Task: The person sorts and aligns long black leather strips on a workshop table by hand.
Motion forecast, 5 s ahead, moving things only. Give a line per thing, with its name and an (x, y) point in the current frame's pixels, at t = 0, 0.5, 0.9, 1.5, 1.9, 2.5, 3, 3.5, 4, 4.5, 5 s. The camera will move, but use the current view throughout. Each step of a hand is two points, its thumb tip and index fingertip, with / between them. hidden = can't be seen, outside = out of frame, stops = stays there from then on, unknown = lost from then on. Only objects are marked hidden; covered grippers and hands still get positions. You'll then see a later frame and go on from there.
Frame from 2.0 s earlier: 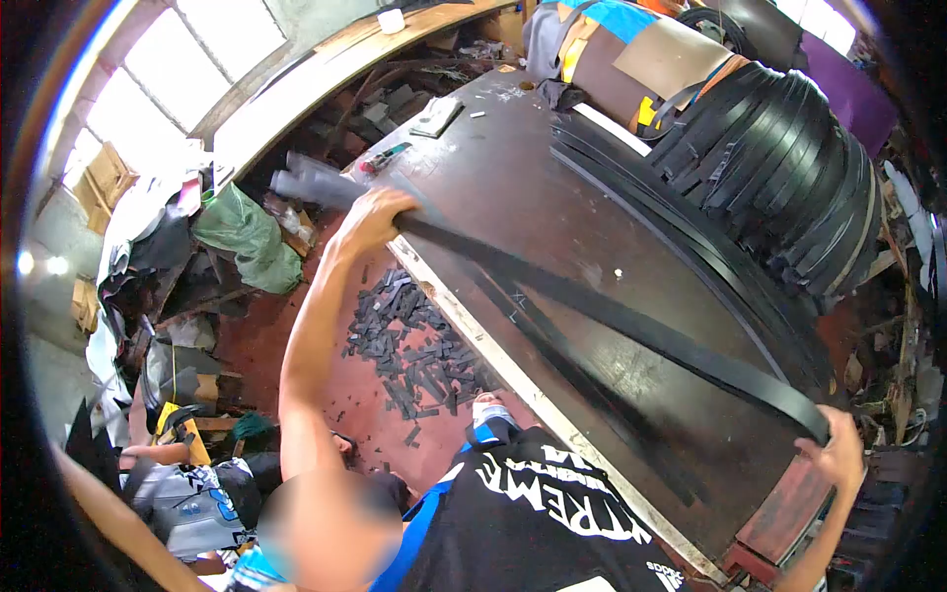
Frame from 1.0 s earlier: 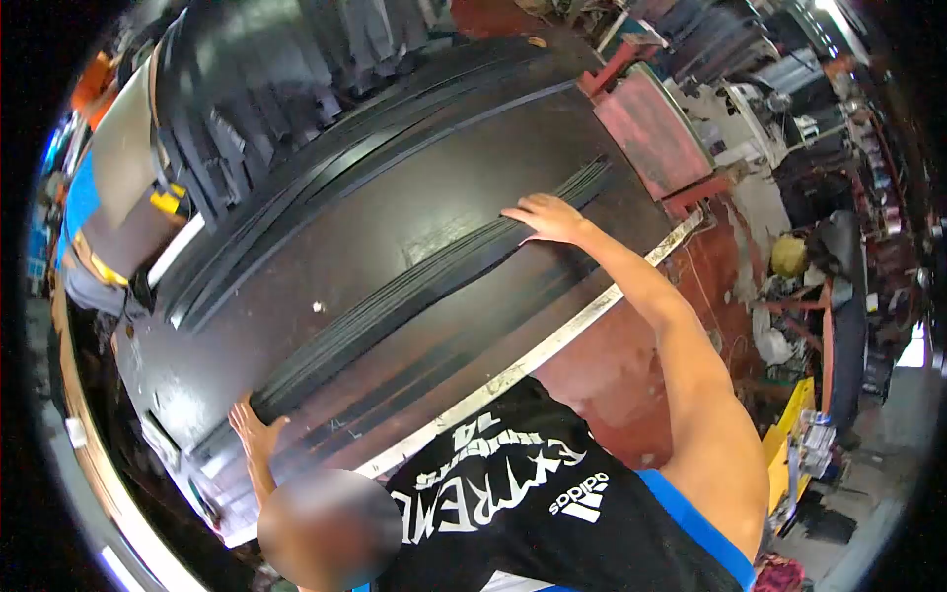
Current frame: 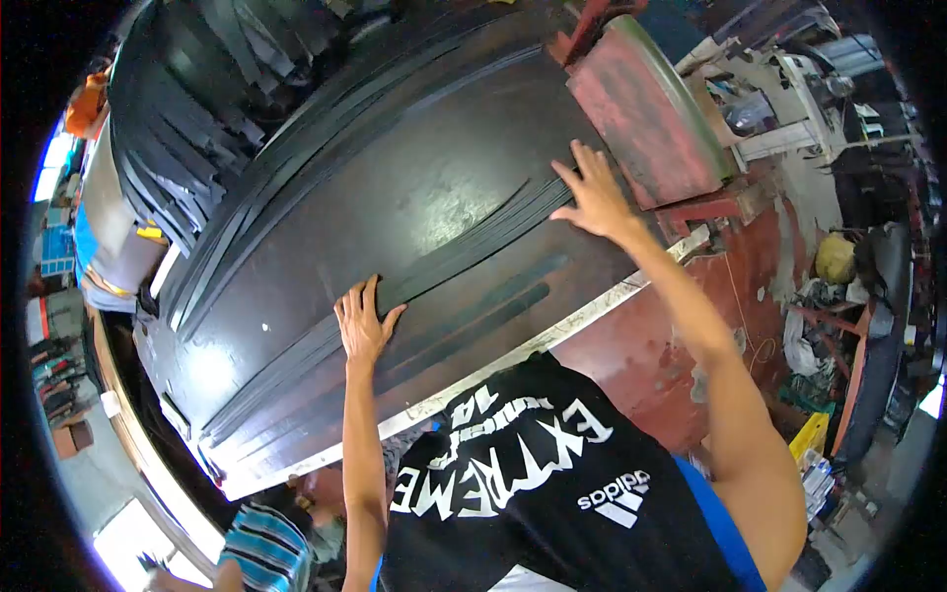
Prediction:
bundle of long black leather strips: (407, 281) (393, 292) (382, 300) (383, 295) (378, 294) (384, 291) (384, 291) (376, 296) (373, 298) (329, 322) (325, 318)
left hand: (401, 307)/(373, 276) (414, 303)/(384, 268) (485, 274)/(454, 231) (490, 248)/(474, 213) (519, 243)/(513, 202) (519, 242)/(513, 200) (519, 243)/(511, 201) (518, 242)/(509, 201) (517, 241)/(508, 201) (511, 245)/(494, 205) (268, 397)/(244, 376)
right hand: (554, 215)/(555, 161) (544, 220)/(562, 154) (544, 210)/(549, 146) (540, 212)/(531, 162) (553, 226)/(559, 164) (557, 214)/(578, 153) (557, 216)/(570, 153) (555, 217)/(564, 160) (563, 216)/(551, 162) (539, 231)/(519, 195) (545, 207)/(527, 175)

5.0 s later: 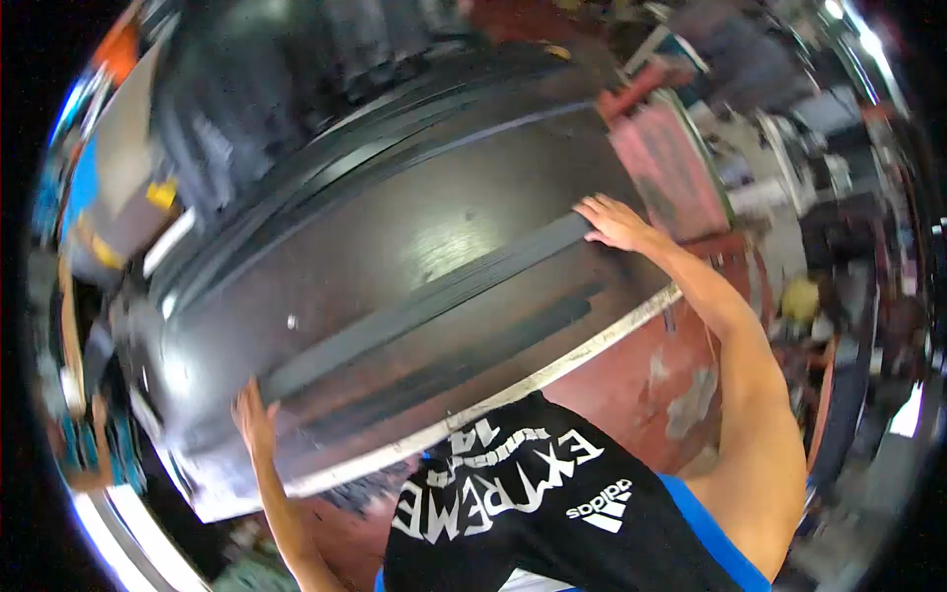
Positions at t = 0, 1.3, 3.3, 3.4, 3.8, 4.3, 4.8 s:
bundle of long black leather strips: (422, 303) (267, 290) outside stops
left hand: (274, 405)/(250, 377) (225, 389)/(201, 367) unknown
right hand: (591, 237)/(580, 208) (599, 188)/(586, 158) unknown

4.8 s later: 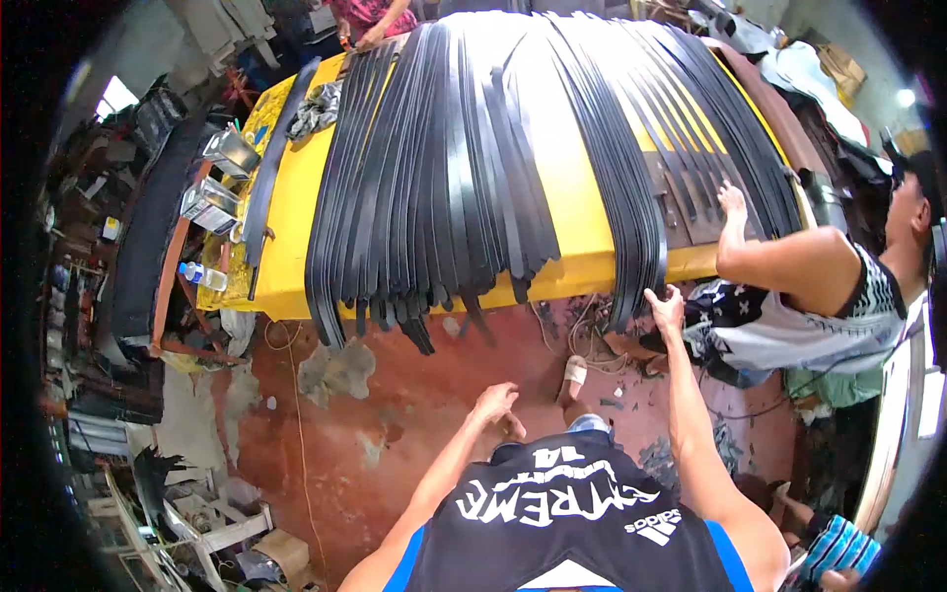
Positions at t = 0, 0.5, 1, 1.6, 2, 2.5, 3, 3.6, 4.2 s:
bundle of long black leather strips: (614, 148) (628, 149) (619, 150) (619, 152) (623, 162) (622, 154) (625, 168) (610, 167) (606, 169)
left hand: (515, 395)/(513, 389) (621, 292)/(605, 283) (607, 263)/(598, 271) (602, 285)/(601, 287) (600, 284)/(599, 289) (606, 282)/(606, 289) (616, 275)/(617, 284) (590, 261)/(594, 265) (607, 255)/(598, 260)
right hand: (644, 293)/(667, 287) (635, 275)/(640, 273) (606, 271)/(608, 273) unknown

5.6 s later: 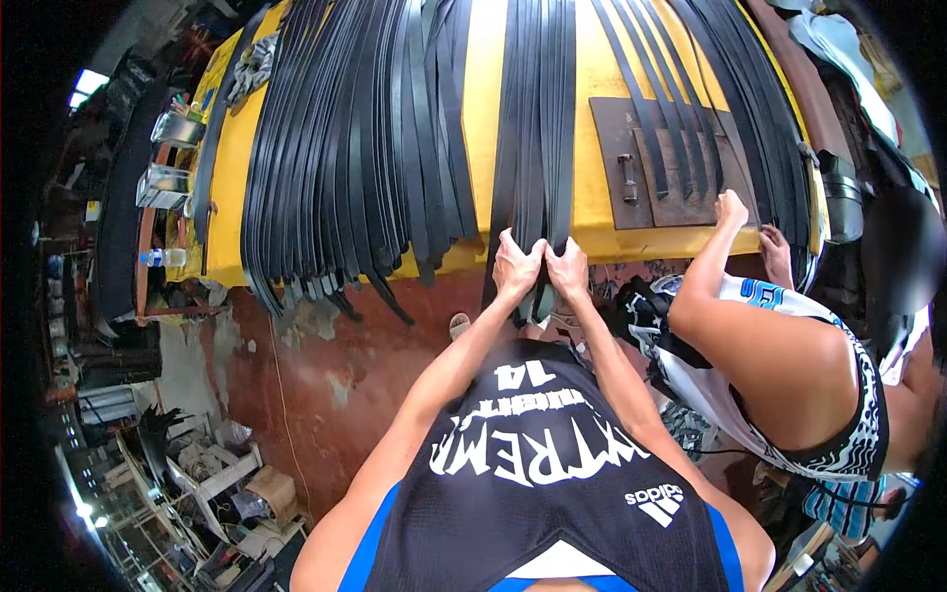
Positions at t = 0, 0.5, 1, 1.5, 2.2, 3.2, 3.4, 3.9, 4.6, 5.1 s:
left hand: (545, 241)/(506, 229) (535, 242)/(508, 230) (538, 239)/(527, 233) (526, 249)/(511, 234) (533, 257)/(506, 235) (537, 252)/(523, 237) (536, 253)/(524, 238) (537, 255)/(525, 239) (546, 252)/(529, 236) (538, 248)/(528, 238)
right hand: (543, 242)/(560, 242) (563, 231)/(568, 241) (537, 222)/(542, 234) (555, 226)/(566, 236) (555, 232)/(563, 235) (558, 228)/(563, 236) (563, 227)/(569, 236) (602, 190)/(597, 208) (523, 228)/(541, 232) (525, 224)/(539, 226)

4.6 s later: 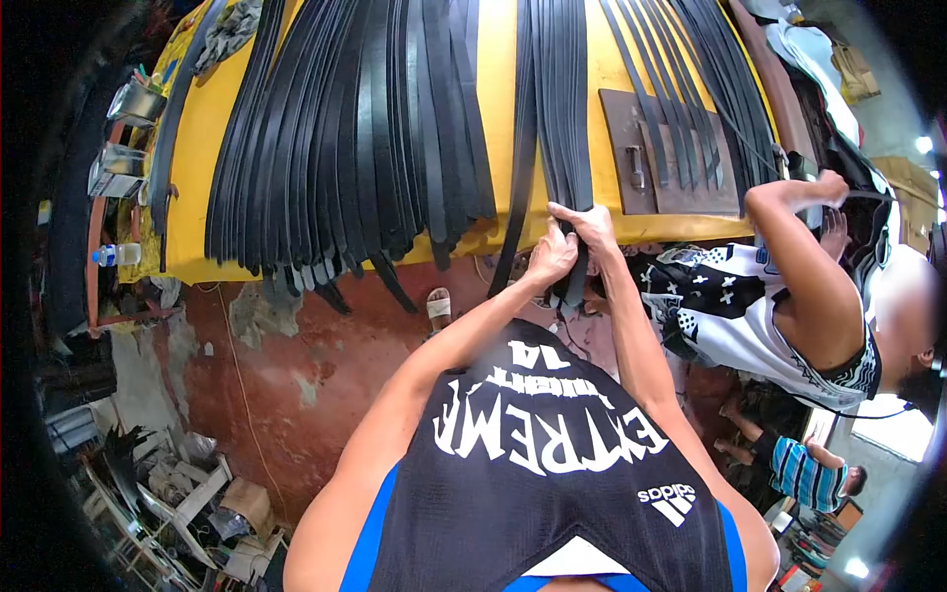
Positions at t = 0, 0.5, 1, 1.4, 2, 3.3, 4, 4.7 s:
bundle of long black leather strips: (564, 104) (566, 97) (568, 100) (567, 88) (566, 84) (573, 88) (668, 328) hidden
small bunch of black leather strips: (525, 118) (525, 118) (527, 116) (528, 106) (528, 106) (535, 97) (534, 80) (602, 198)
left hand: (573, 232)/(549, 217) (566, 228)/(549, 218) (549, 239)/(538, 227) (581, 234)/(566, 212) (569, 223)/(559, 211) (562, 217)/(576, 191) (561, 213)/(568, 192) unknown
right hand: (553, 208)/(564, 213) (557, 204)/(564, 207) (564, 207)/(567, 213) (564, 198)/(572, 202) (580, 187)/(578, 195) (580, 179)/(582, 185) (712, 561)/(746, 538) unknown

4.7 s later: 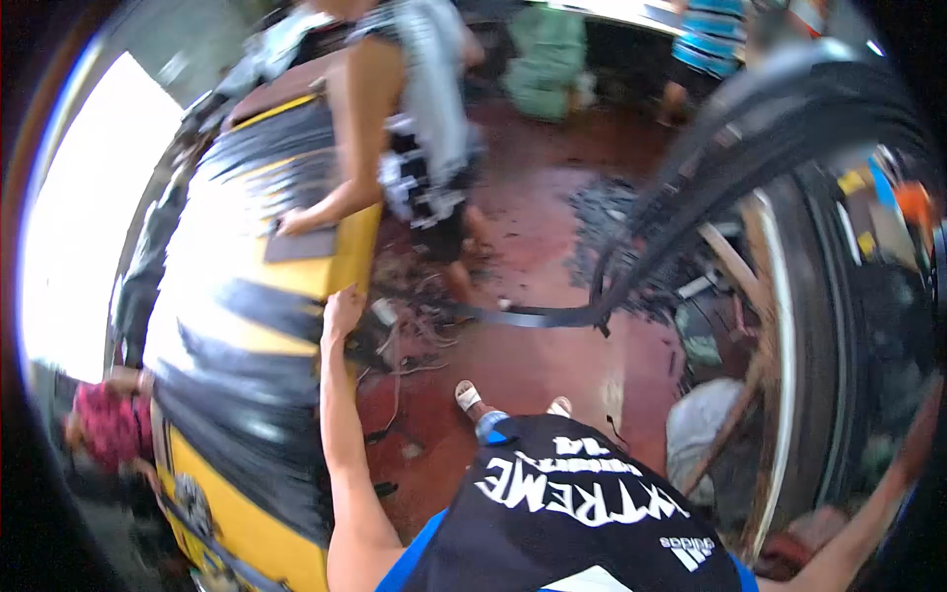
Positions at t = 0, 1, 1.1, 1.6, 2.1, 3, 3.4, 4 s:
bundle of long black leather strips: hidden (815, 208) (814, 216) (833, 223) (859, 206) (841, 163) (839, 163) (830, 227)
red and teal hand tool: hidden (745, 120) (745, 120) (745, 120) (745, 120) (780, 130) stops

